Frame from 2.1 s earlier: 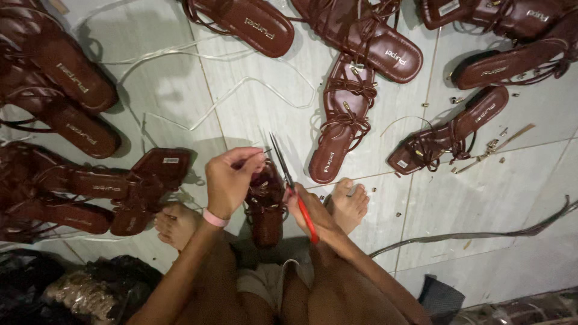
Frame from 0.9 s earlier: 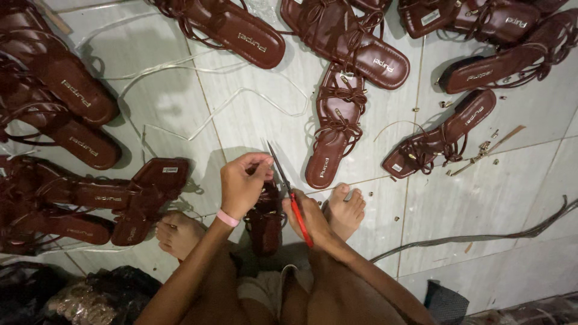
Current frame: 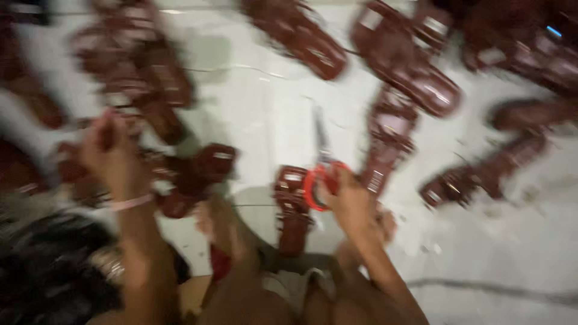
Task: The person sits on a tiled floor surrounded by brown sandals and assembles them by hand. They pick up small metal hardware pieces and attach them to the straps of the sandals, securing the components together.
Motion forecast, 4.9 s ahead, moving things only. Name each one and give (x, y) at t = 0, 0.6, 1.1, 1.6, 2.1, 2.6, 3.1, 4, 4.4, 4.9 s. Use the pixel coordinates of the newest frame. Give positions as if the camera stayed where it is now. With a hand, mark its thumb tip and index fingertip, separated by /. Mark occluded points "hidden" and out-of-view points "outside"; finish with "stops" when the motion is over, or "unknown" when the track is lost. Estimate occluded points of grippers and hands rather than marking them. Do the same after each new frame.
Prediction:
red-handled scissors: (322, 164) (330, 154) (144, 187) outside outside hidden hidden hidden hidden hidden
brown strappy sandal: (485, 170) (485, 170) (485, 170) (485, 170) (485, 170) (485, 170) (485, 170) (520, 197) (515, 196) (527, 222)
short thin brown strap piece: hidden hidden hidden hidden hidden hidden hidden (329, 147) (322, 150) (350, 129)
left hand: (120, 112)/(119, 116) (82, 150)/(80, 146) (182, 170)/(179, 167) (201, 158)/(197, 154) (202, 151)/(201, 146) (196, 154)/(194, 157) (238, 159)/(254, 137) (342, 127)/(343, 111) (333, 128)/(337, 114) (356, 157)/(360, 147)
right hand: (321, 179)/(338, 171) (338, 176)/(353, 153) (207, 169)/(188, 137) (2, 188)/outside (109, 226)/(95, 219) (422, 161)/(471, 150) (404, 183)/(440, 180) (426, 198)/(476, 219) (430, 203)/(467, 211) (431, 242)/(464, 236)

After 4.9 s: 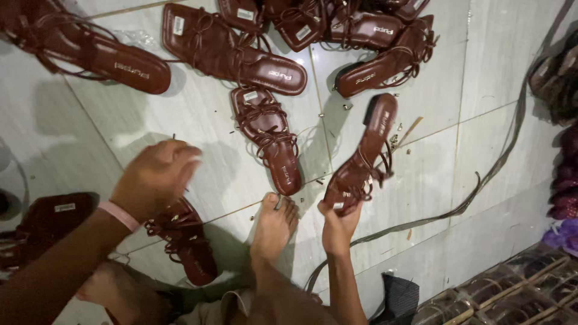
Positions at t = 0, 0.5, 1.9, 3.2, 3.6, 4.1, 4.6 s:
brown strappy sandal: (363, 155) (213, 166) (161, 145) (149, 138) (151, 140) (161, 141) (165, 139)
short thin brown strap piece: (175, 141) hidden (139, 151) (147, 150) stops
left hand: (196, 164)/(196, 153) (221, 239)/(219, 203) (171, 191)/(164, 176) (184, 179)/(189, 174) (187, 181)/(193, 179) (190, 182)/(195, 180) (193, 183)/(197, 176)
right hand: (322, 206)/(346, 188) (220, 231)/(237, 192) (234, 138)/(226, 121) (211, 169)/(207, 169) (206, 170)/(209, 168) (212, 174)/(208, 173) (214, 185)/(212, 172)

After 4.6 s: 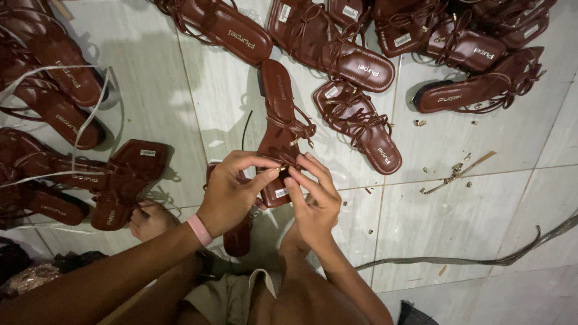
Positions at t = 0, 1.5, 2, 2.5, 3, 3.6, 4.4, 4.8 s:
left hand: (274, 174)/(278, 167) (278, 179)/(281, 174) (279, 181)/(281, 177) (279, 183)/(281, 179) (277, 182)/(280, 178) (278, 183)/(281, 178) (268, 182)/(272, 177) (268, 188)/(268, 175)
right hand: (288, 180)/(292, 167) (290, 184)/(292, 173) (290, 182)/(290, 177) (291, 182)/(290, 178) (291, 181)/(292, 176) (289, 182)/(290, 180) (282, 183)/(290, 163) (284, 178)/(283, 162)

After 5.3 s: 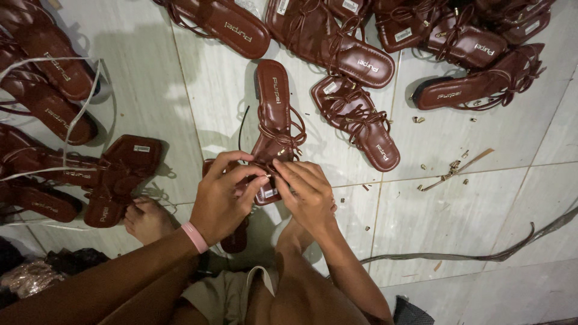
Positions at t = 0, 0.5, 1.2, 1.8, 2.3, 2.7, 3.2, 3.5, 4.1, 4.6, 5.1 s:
brown strappy sandal: (275, 131) (273, 131) (273, 127) (278, 131) (230, 121) (235, 132) (234, 132) stops
short thin brown strap piece: (240, 132) (240, 132) (246, 131) hidden hidden hidden (260, 118) stops
small gold metal cord end: hidden hidden hidden (426, 127) (427, 126) (427, 125) (431, 139) (386, 148) (304, 163) (286, 155) (283, 152)
left hand: (262, 182)/(262, 172) (263, 183)/(262, 174) (253, 188)/(246, 171) (272, 169)/(271, 138) (247, 148)/(236, 135) (247, 154)/(233, 129) (271, 159)/(277, 150) (271, 159)/(272, 149) (262, 158)/(259, 154) (264, 162)/(267, 146) (270, 161)/(273, 143)
right hand: (278, 176)/(277, 159) (276, 177)/(276, 160) (266, 174)/(266, 156) (388, 161)/(394, 156) (427, 127)/(439, 123) (422, 128)/(432, 125) (429, 141)/(436, 140) (397, 158)/(400, 153) (307, 164)/(305, 161) (288, 158)/(283, 155) (287, 153)/(283, 151)

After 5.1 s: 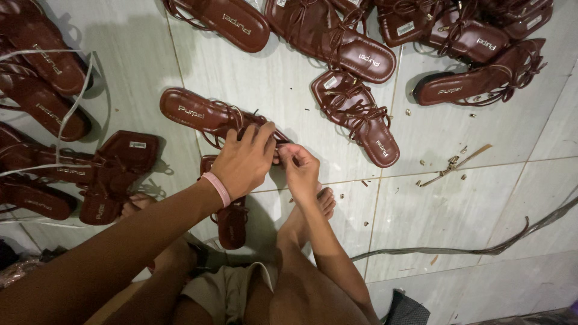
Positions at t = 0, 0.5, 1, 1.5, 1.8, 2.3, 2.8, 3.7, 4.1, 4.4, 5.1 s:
brown strappy sandal: (226, 125) (226, 123) (228, 127) (228, 141) (231, 137) (249, 108) (243, 120) (266, 114) (261, 116) (294, 105) (296, 102)
short thin brown strap piece: (256, 113) (256, 112) (257, 113) (255, 116) hidden hidden hidden hidden hidden (257, 142) (235, 88)
small gold metal cord end: (279, 147) (278, 144) (278, 142) (279, 139) (305, 116) (307, 109) (321, 121) (332, 126) (332, 130) hidden hidden
left hand: (266, 156)/(268, 138) (262, 155)/(263, 143) (270, 155)/(269, 147) (272, 150)/(269, 149) (269, 131)/(264, 127) (267, 96)/(254, 89) (254, 116)/(268, 70) (257, 85)/(268, 56) (245, 100)/(239, 58) (282, 100)/(269, 72) (275, 98)/(279, 86)
right hand: (283, 148)/(278, 147) (281, 145)/(276, 148) (284, 143)/(279, 145) (283, 142)/(281, 141) (306, 125)/(308, 116) (308, 110)/(313, 110) (324, 123)/(323, 123) (338, 125)/(335, 129) (338, 131)/(337, 131) (331, 121)/(334, 119) (297, 90)/(297, 84)

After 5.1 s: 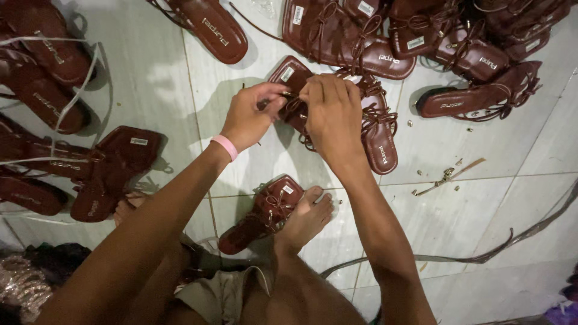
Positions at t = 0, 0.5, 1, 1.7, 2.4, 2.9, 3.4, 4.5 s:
brown strappy sandal: (305, 107) (305, 108) (306, 112) (316, 118) (317, 120) (316, 121) (319, 122) (320, 129)
left hand: (283, 101)/(288, 89) (285, 99)/(291, 95) (283, 102)/(289, 98) (290, 110)/(295, 107) (292, 108)/(296, 106) (291, 109)/(295, 107) (292, 110)/(293, 109) (291, 118)/(291, 119)
right hand: (308, 95)/(308, 89) (304, 95)/(307, 88) (300, 98)/(306, 93) (304, 108)/(305, 103) (308, 111)/(311, 102) (308, 113)/(305, 103) (305, 117)/(303, 110) (299, 124)/(299, 118)

